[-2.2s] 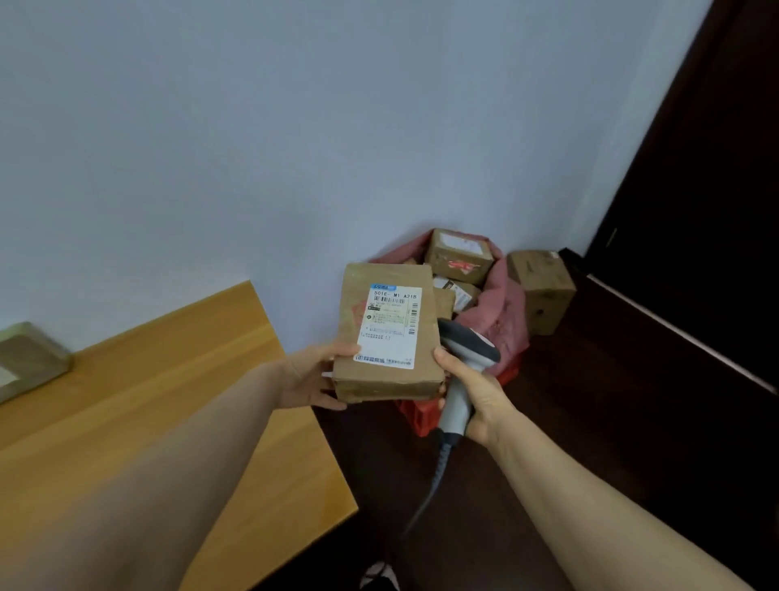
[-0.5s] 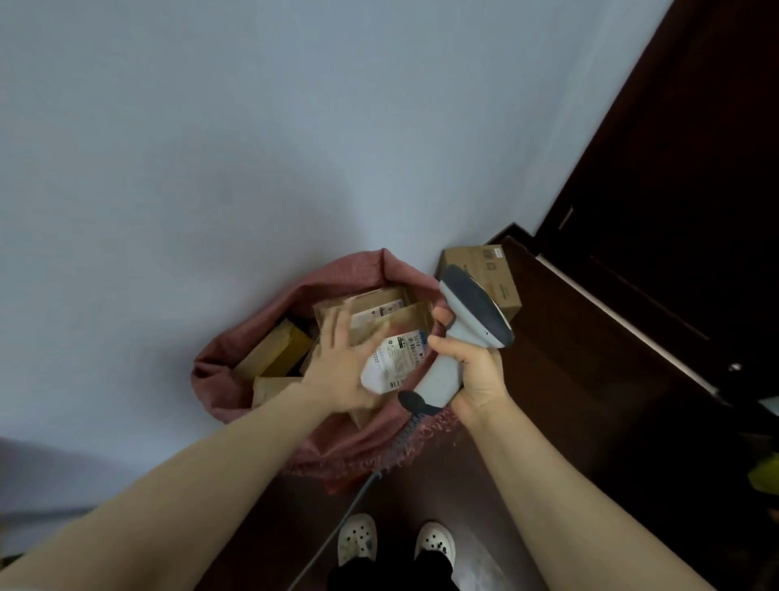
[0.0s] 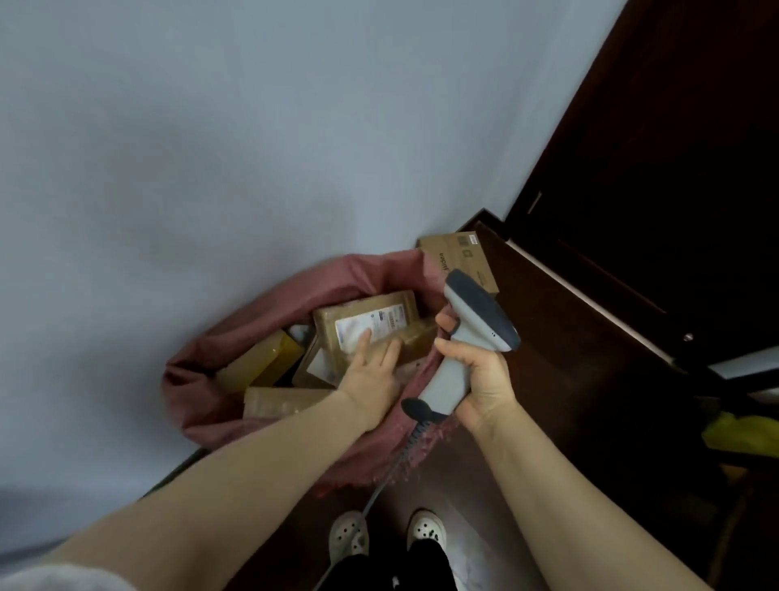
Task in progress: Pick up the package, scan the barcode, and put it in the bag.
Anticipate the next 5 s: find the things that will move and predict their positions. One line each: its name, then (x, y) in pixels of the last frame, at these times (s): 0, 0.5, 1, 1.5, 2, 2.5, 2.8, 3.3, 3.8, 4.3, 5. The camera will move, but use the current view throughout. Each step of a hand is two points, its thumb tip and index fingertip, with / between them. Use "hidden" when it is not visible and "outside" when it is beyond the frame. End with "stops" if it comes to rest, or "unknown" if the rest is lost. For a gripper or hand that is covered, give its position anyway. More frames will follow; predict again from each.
gray corded barcode scanner: (465, 345) (429, 356) (423, 381) (411, 343) (453, 387) (473, 414) (470, 425) (442, 382) (434, 393) (406, 309) (429, 334)
flat brown taped parcel: (411, 347) (374, 366) (374, 366) (374, 366) (374, 366) (374, 366) (374, 366) (374, 366) (374, 366) (366, 376) (356, 388)
pink woven sack: (310, 363) (319, 372) (340, 393) (331, 359) (330, 389) (329, 397) (334, 400) (347, 383) (349, 385) (319, 347) (306, 383)
taped cardboard box with white label: (365, 325) (365, 325) (365, 325) (365, 325) (365, 325) (374, 360) (373, 366) (314, 280) (257, 341) stops
left hand: (391, 385)/(420, 348) (315, 329)/(319, 323) (267, 317)/(266, 327) (224, 270)/(223, 277) (326, 347)/(295, 300) (373, 388)/(337, 345) (372, 381)/(324, 336) (305, 314)/(297, 254) (265, 325)/(225, 308) (163, 250)/(171, 262) (360, 399)/(348, 370)
right hand: (432, 347)/(438, 318) (397, 363)/(405, 338) (396, 383)/(413, 374) (386, 347)/(401, 336) (421, 388)/(446, 381) (434, 419)/(465, 405) (441, 427)/(449, 418) (413, 386)/(431, 376) (402, 390)/(429, 380) (374, 306)/(402, 305) (392, 336)/(415, 333)

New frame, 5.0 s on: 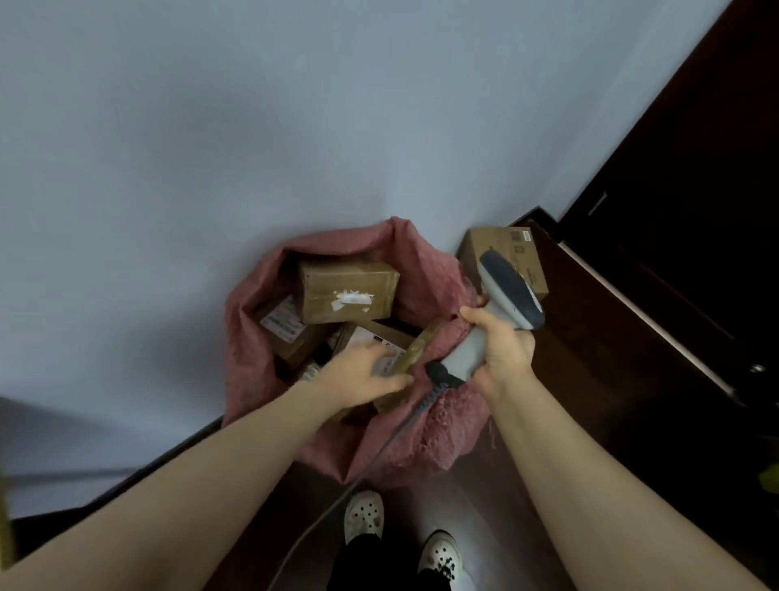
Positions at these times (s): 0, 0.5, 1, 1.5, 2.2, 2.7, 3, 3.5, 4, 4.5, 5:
gray corded barcode scanner: (493, 317) (546, 358) (548, 351) (530, 381) (517, 443) outside hidden hidden hidden hidden hidden
flat brown taped parcel: (408, 363) (434, 364) (417, 325) (416, 332) stops
pink woven sack: (359, 351) (370, 349) (353, 334) (357, 351) (354, 413) (346, 315) stops
left hand: (411, 375)/(398, 346) (440, 391)/(417, 361) (438, 320)/(447, 346) (354, 340)/(356, 330) (293, 421)/(287, 386) outside unknown
right hand: (453, 314)/(477, 314) (512, 350)/(517, 332) (511, 344)/(519, 327) (494, 366)/(507, 359) (479, 430)/(497, 424) outside unknown

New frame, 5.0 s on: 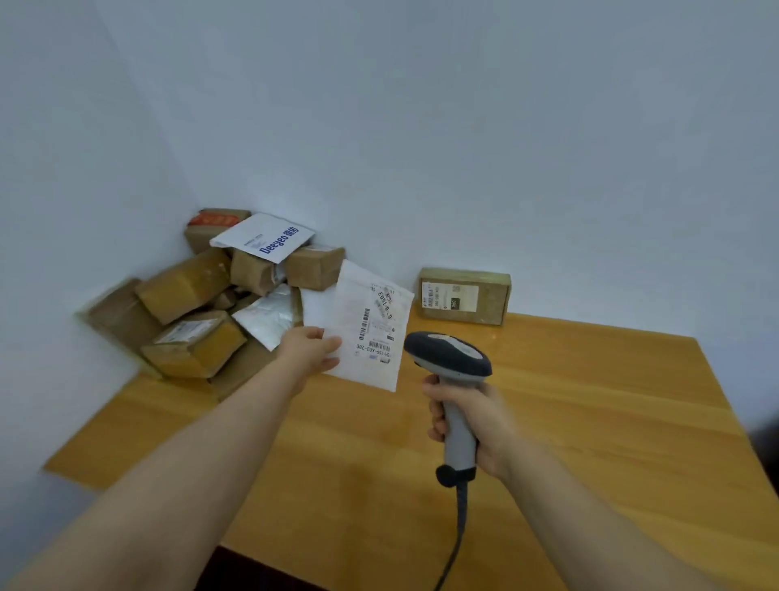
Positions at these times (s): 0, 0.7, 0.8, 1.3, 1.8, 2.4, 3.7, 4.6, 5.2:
gray corded barcode scanner: (454, 392) (463, 462) (463, 458) (435, 438) (401, 410) (407, 407) outside outside outside
white envelope with red logo: (369, 325) (337, 338) (328, 331) (314, 330) (295, 356) (310, 363) outside outside hidden
left hand: (337, 342)/(335, 340) (289, 355)/(278, 347) (287, 355)/(270, 340) (269, 345)/(258, 334) (259, 339)/(257, 338) (283, 343)/(278, 340) outside outside (477, 460)/(461, 459)
right hand: (420, 394)/(423, 393) (419, 483)/(429, 469) (414, 476)/(425, 465) (388, 457)/(400, 450) (388, 442)/(391, 438) (398, 439)/(400, 430) outside outside outside

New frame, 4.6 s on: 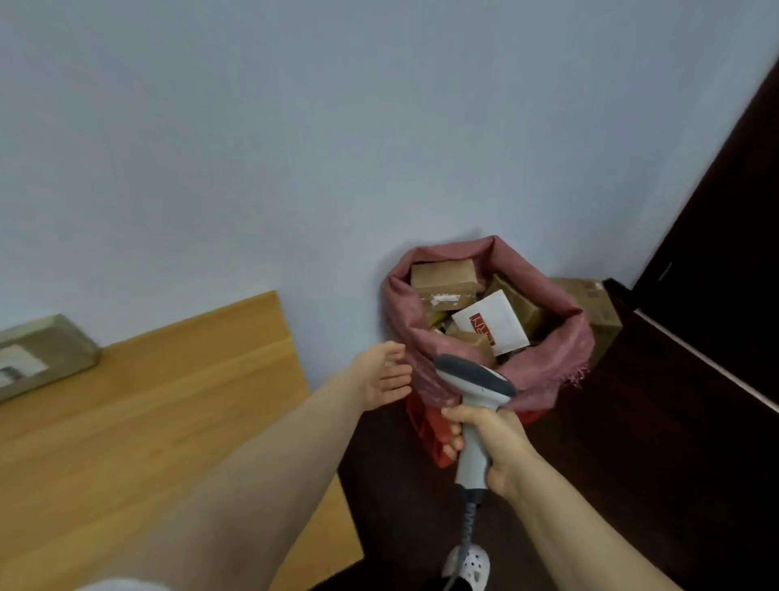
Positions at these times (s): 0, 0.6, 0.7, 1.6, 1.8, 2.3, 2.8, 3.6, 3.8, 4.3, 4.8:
gray corded barcode scanner: (475, 414) outside outside outside outside outside outside outside outside outside (36, 512)
left hand: (405, 350)/(409, 358) outside outside outside outside outside outside outside outside outside outside
right hand: (441, 419)/(447, 411) outside outside outside outside outside outside outside outside outside outside

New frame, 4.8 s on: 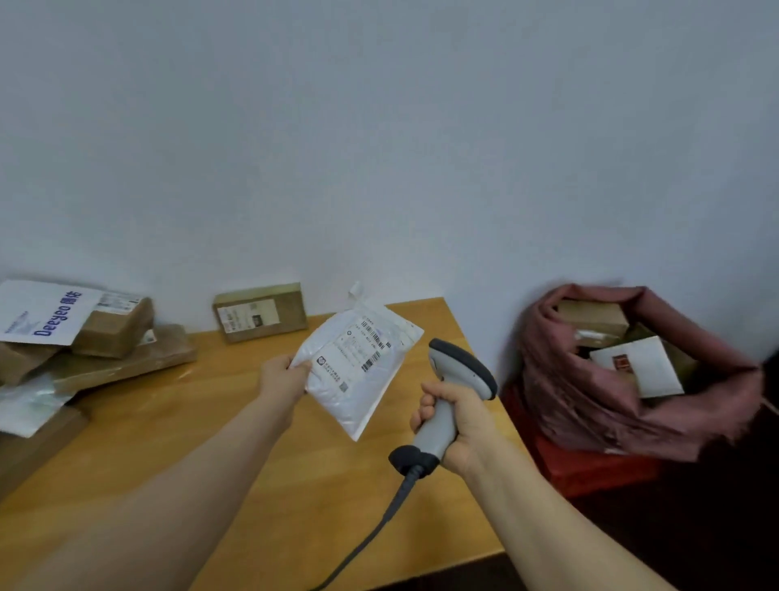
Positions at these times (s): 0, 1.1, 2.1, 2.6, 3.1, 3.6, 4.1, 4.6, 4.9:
gray corded barcode scanner: (450, 400) (776, 355) (717, 410) (473, 443) (169, 418) (124, 339) (96, 345) (67, 349) (127, 361)
white padded plastic mailer: (357, 362) (633, 336) stops
white Deeyeo envelope: (44, 312) (44, 312) (44, 312) (44, 312) (44, 312) (44, 312) (77, 326) (73, 295) (115, 304)
left hand: (305, 366)/(311, 368) (653, 309)/(633, 312) (617, 388)/(596, 351) (335, 471)/(283, 423) outside outside outside outside outside
right hand: (414, 391)/(425, 394) (739, 348)/(751, 347) (680, 406)/(691, 406) (433, 455)/(444, 448) (118, 430)/(131, 425) (86, 346)/(99, 344) (70, 346)/(75, 344) (34, 356)/(44, 353) (86, 375)/(92, 368)

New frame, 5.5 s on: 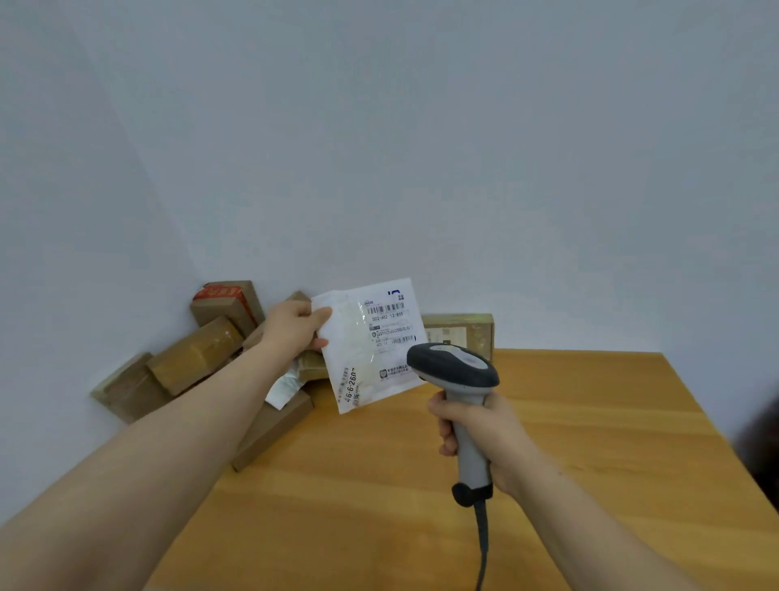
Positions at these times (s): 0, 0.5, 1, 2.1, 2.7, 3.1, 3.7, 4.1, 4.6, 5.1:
gray corded barcode scanner: (463, 406) (448, 395) (438, 372) (705, 495) outside outside outside outside outside (334, 465)
white Deeyeo envelope: (371, 344) (364, 343) (353, 346) (562, 397) outside outside outside outside hidden hidden
left hand: (326, 308)/(324, 317) (313, 308)/(313, 315) (307, 307)/(306, 314) (493, 382)/(496, 382) outside outside outside outside (488, 526)/(458, 452) (219, 493)/(189, 452)
right hand: (427, 410)/(434, 413) (415, 406)/(422, 400) (404, 381)/(412, 382) (649, 477)/(666, 483) outside outside outside outside outside (299, 477)/(299, 474)

